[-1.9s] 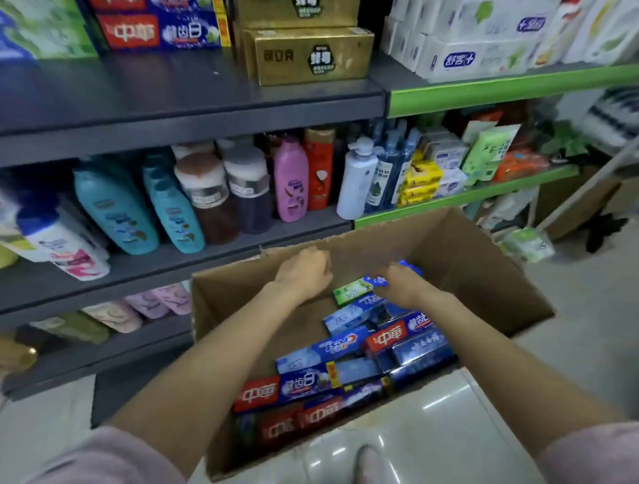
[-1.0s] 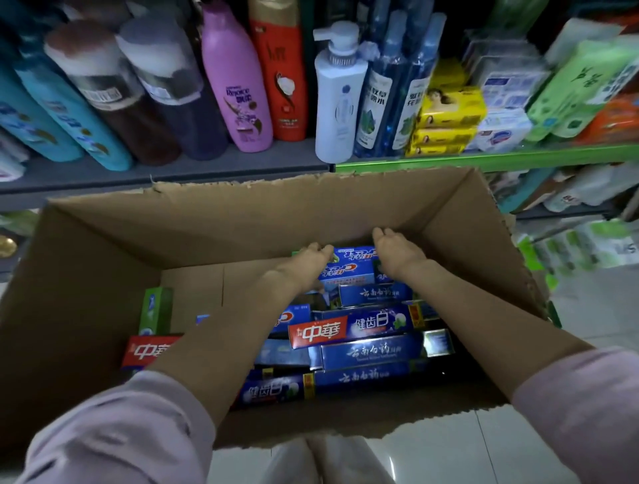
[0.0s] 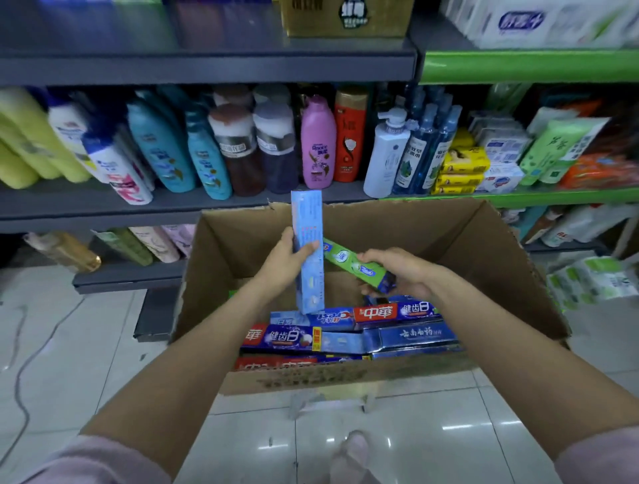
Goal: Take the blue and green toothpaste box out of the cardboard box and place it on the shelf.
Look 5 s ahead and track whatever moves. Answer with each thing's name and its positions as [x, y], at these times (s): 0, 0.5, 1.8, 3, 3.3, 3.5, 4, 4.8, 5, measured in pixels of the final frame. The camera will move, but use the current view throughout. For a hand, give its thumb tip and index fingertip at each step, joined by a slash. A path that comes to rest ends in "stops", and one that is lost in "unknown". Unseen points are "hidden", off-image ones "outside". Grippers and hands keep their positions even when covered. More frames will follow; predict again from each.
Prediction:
green and blue Crest toothpaste box: [354, 265] [188, 193] outside outside stops
light blue Crest toothpaste box: [309, 251] [131, 179] outside outside outside outside outside outside outside
left hand: [317, 241]/[309, 238] [160, 166]/[123, 156] outside outside outside outside outside [103, 8]/[111, 7] [200, 116]/[204, 121]
right hand: [356, 257]/[355, 270] [141, 232]/[180, 202] outside outside outside outside outside [146, 19]/[137, 16] [235, 128]/[223, 127]

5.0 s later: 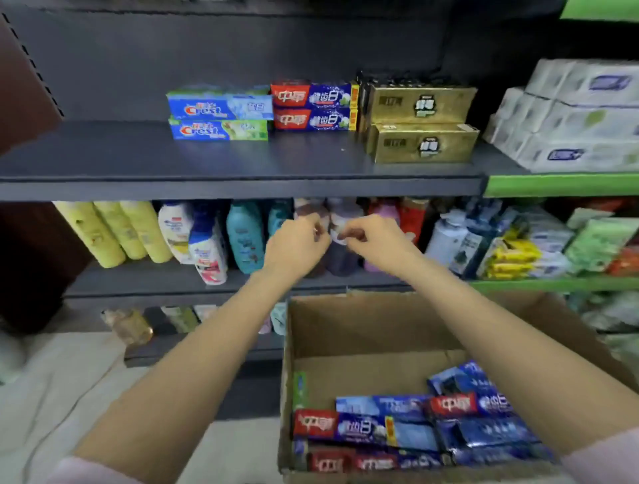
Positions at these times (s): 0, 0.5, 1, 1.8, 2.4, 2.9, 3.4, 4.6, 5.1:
light blue Crest toothpaste box: [382, 406] [382, 406] [396, 412] [348, 288] [173, 148] [210, 81] [239, 97] [218, 113] [219, 136]
red and blue Zhonghua toothpaste box: [471, 403] [471, 403] [457, 380] [404, 306] [243, 148] [298, 114] [317, 120] [318, 126] [318, 126]
left hand: [324, 232]/[323, 233] [400, 366]/[396, 365] [403, 433]/[395, 402] [379, 268]/[364, 265] [195, 112]/[178, 112] [224, 85]/[203, 72] [255, 99]/[246, 74] [179, 107]/[156, 52] [173, 130]/[179, 116]
right hand: [350, 241]/[337, 238] [441, 402]/[433, 375] [424, 386]/[425, 371] [381, 239]/[374, 252] [216, 119]/[211, 102] [295, 121]/[272, 108] [299, 121]/[295, 113] [204, 103]/[191, 88] [222, 138]/[212, 118]

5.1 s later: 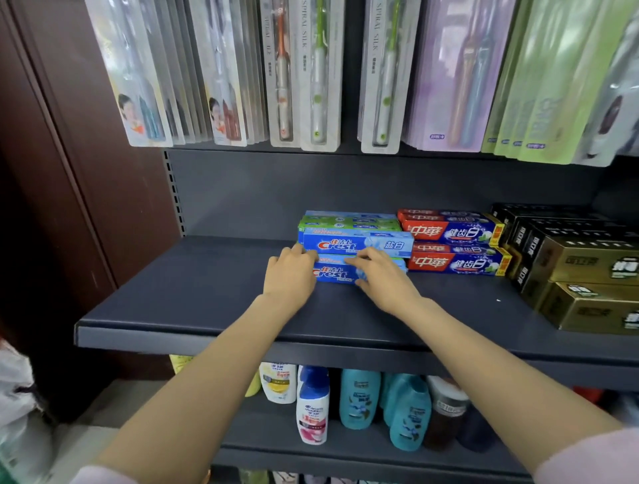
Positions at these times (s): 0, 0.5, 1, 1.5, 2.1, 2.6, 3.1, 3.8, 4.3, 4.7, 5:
light blue Crest toothpaste box: outside outside outside outside outside outside outside [362, 419] [247, 284] [305, 249] [328, 244]
dark blue Yunnan Baiyao toothpaste box: outside outside outside outside outside outside outside [490, 483] [348, 335] [378, 249] [376, 226]
left hand: [309, 267]/[313, 250] [432, 332]/[428, 321] outside outside outside outside outside [364, 395]/[335, 365] [271, 272]/[248, 280] [297, 263]/[297, 222] [338, 244]/[333, 224]
right hand: [358, 277]/[346, 253] [460, 335]/[445, 322] outside outside outside outside outside [434, 441]/[448, 412] [301, 354]/[324, 296] [365, 268]/[372, 225] [379, 248]/[377, 206]

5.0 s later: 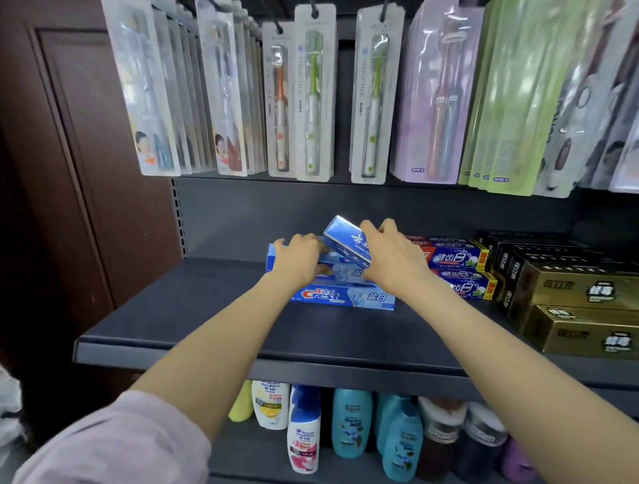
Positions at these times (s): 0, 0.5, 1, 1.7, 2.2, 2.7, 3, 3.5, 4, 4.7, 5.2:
light blue Crest toothpaste box: [321, 265] [331, 277] [345, 273] stops
dark blue Yunnan Baiyao toothpaste box: [364, 250] [349, 264] [280, 251] [243, 253] [265, 260] [253, 255] stops
left hand: [331, 266]/[326, 248] [304, 286]/[302, 254] [254, 258]/[249, 231] [206, 255]/[210, 239] [224, 250]/[236, 242] [223, 247]/[231, 239] [249, 279]/[255, 280] outside outside outside outside
right hand: [368, 270]/[365, 231] [338, 280]/[326, 227] [266, 275]/[266, 240] [254, 251]/[237, 233] [268, 263]/[267, 242] [246, 255]/[246, 241] [277, 289]/[276, 281] outside outside outside outside

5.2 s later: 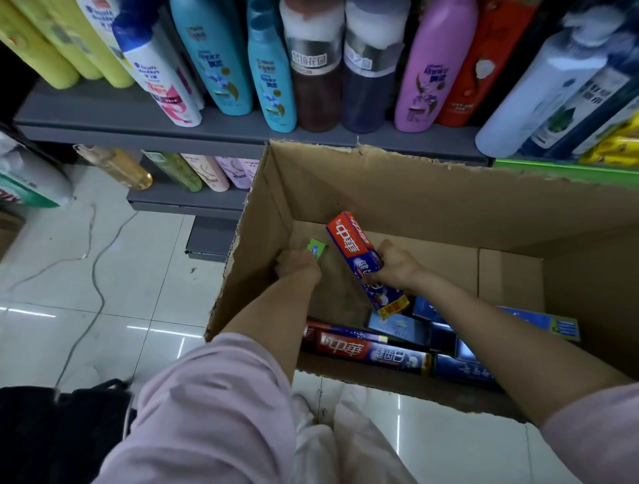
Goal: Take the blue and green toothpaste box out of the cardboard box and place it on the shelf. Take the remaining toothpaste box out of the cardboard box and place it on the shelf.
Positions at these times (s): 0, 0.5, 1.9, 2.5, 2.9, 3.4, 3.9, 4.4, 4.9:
green and blue Crest toothpaste box: [313, 254] [311, 240] outside outside outside outside outside outside outside
red and blue Zhonghua toothpaste box: [366, 264] [361, 235] outside outside stops
left hand: [309, 268]/[299, 256] [319, 220]/[304, 209] outside outside outside outside outside outside outside
right hand: [362, 279]/[374, 255] [353, 250]/[367, 228] outside outside outside outside outside outside [419, 28]/[409, 29]

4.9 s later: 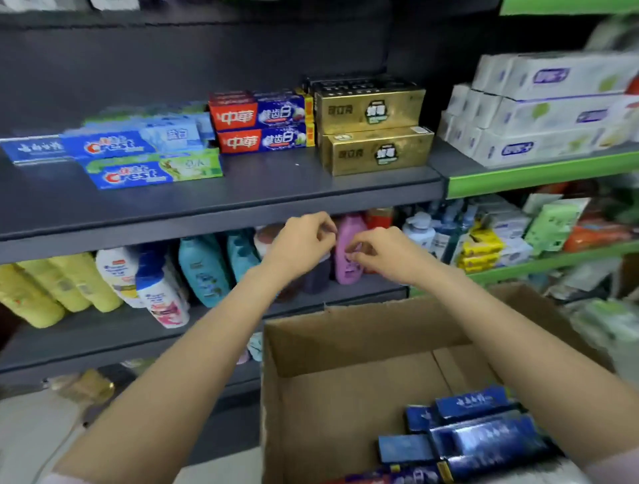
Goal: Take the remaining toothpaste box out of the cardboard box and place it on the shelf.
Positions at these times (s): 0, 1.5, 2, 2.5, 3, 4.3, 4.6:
dark blue Yunnan Baiyao toothpaste box: [475, 402] [481, 375] [483, 380] [475, 352] [247, 362] outside outside
dark blue Yunnan Baiyao toothpaste box: [424, 416] [452, 419] [454, 421] [407, 369] [215, 349] outside outside
left hand: [328, 239]/[333, 236] [445, 421]/[427, 411] [451, 424]/[430, 408] [390, 359]/[388, 367] [233, 333]/[233, 324] outside outside
right hand: [352, 254]/[345, 252] [452, 378]/[445, 362] [452, 382]/[448, 368] [424, 339]/[429, 327] [251, 291]/[259, 278] outside outside

